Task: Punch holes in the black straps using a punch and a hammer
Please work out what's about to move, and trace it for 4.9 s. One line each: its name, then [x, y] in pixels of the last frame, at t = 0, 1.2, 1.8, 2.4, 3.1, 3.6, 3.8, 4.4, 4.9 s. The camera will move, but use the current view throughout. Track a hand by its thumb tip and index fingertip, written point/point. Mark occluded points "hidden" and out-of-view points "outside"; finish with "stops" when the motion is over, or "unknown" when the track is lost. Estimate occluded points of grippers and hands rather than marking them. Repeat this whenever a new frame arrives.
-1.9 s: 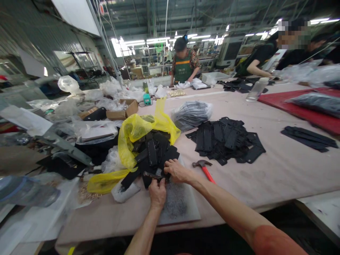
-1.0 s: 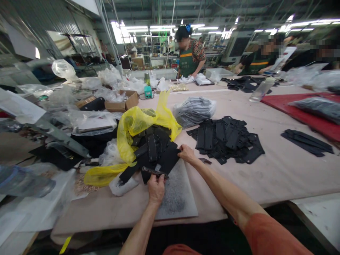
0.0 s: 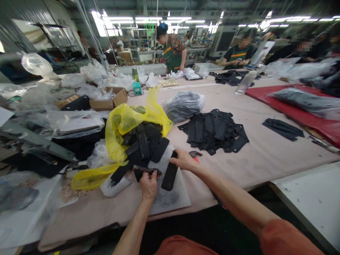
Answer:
metal hole punch: [147, 170] [162, 153] [165, 153] [168, 153] [170, 152] [171, 151] [169, 152] [168, 149] [171, 152]
left hand: [155, 171]/[155, 171] [169, 157]/[170, 156] [171, 156]/[172, 155] [170, 157]/[173, 154] [171, 157]/[174, 154] [173, 156]/[175, 155] [172, 156]/[174, 154] [174, 156]/[174, 151] [173, 156]/[176, 154]
right hand: [171, 161]/[172, 156] [179, 177]/[176, 162] [180, 178]/[176, 162] [194, 170]/[192, 160] [198, 172]/[199, 165] [168, 190]/[167, 170] stops

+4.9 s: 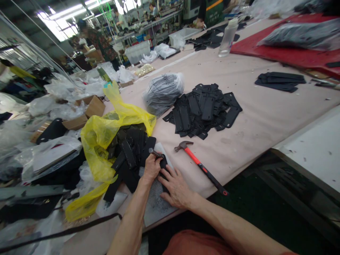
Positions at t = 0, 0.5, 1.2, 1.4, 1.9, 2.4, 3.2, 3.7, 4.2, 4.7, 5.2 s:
right hand: [160, 196]/[157, 177] [160, 199]/[157, 176] [167, 193]/[159, 176] [169, 193]/[160, 175] [181, 168]/[179, 158] [173, 186]/[171, 171] [173, 185]/[171, 170] [173, 186]/[171, 171] [195, 167]/[194, 160] [193, 169]/[193, 170] [193, 167]/[194, 171]

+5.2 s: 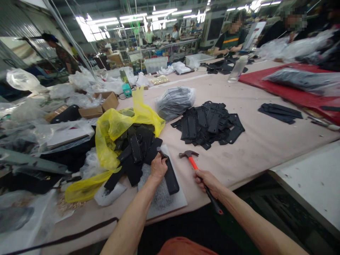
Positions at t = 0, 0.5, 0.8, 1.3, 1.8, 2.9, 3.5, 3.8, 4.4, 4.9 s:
claw hammer with red and black handle: [201, 178] [200, 179] [200, 180] [200, 180] [199, 180] [199, 180] [202, 171] [203, 152] [198, 155] [207, 162]
right hand: [195, 172]/[195, 176] [196, 171]/[196, 176] [196, 171]/[196, 175] [196, 171]/[196, 176] [195, 172]/[196, 177] [195, 172]/[196, 178] [198, 165]/[198, 171] [198, 154]/[200, 160] [196, 151]/[202, 157] [202, 163]/[206, 168]

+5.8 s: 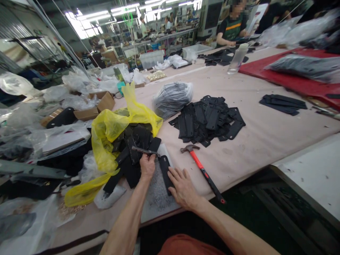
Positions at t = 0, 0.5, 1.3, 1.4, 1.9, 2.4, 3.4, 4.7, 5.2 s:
metal hole punch: [144, 151] [148, 160] [150, 157] [150, 160] [151, 165] [153, 164] [160, 162] stops
claw hammer with red and black handle: [202, 170] [202, 170] [202, 170] [202, 170] [202, 170] [202, 170] [202, 170] [191, 173] [195, 163]
black strap: [167, 174] [165, 171] [162, 158] stops
left hand: [154, 154]/[155, 153] [156, 161]/[158, 160] [157, 161]/[159, 159] [158, 163]/[160, 161] [159, 166]/[161, 164] [161, 166]/[163, 164] [162, 166]/[165, 163] [162, 168]/[165, 167] [162, 168]/[164, 166]
right hand: [172, 188]/[167, 173] [168, 180]/[164, 166] [164, 173]/[165, 158] [167, 173]/[166, 160] [169, 172]/[167, 161] unknown

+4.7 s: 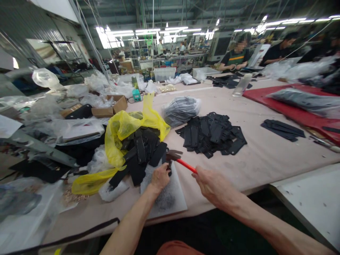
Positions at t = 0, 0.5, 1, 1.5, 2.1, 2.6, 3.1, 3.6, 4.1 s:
metal hole punch: [169, 165] [168, 165] [167, 164] [166, 164] [153, 167] [150, 168] [152, 168] stops
claw hammer with red and black handle: [198, 173] [202, 164] [204, 173] [202, 178] stops
black strap: [167, 161] [167, 161] [167, 161] [167, 161] [167, 163] [166, 163] [186, 138] hidden hidden
left hand: [167, 170]/[170, 170] [167, 171]/[169, 169] [167, 170]/[169, 169] [167, 170]/[169, 168] [159, 169]/[161, 168] [156, 170]/[158, 168] [156, 171]/[159, 169] [158, 175]/[161, 171] [151, 171]/[154, 168]
right hand: [199, 168]/[203, 174] [199, 162]/[206, 169] [200, 176]/[205, 183] [179, 175]/[177, 166] [175, 174]/[172, 165] [171, 165]/[173, 160] [189, 143]/[189, 143] [163, 159]/[154, 155] unknown

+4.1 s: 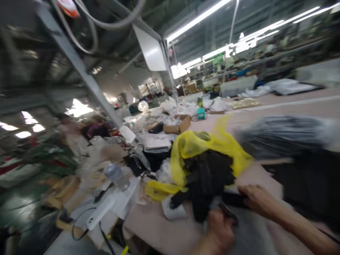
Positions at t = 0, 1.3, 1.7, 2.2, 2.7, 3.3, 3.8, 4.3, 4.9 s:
metal hole punch: [225, 210] [224, 209] [224, 208] [223, 199] [227, 193] [230, 195] [230, 195] [231, 193] [239, 197]
black strap: hidden [251, 205] [253, 229] [248, 232] [247, 232] [250, 236] [249, 236] [249, 235] [252, 237]
left hand: [221, 211]/[226, 209] [229, 216]/[233, 214] [229, 216]/[232, 213] [234, 209]/[236, 207] [240, 202]/[241, 201] [241, 203]/[244, 202] [241, 202]/[243, 202] [240, 202]/[242, 201] [242, 204]/[244, 202]

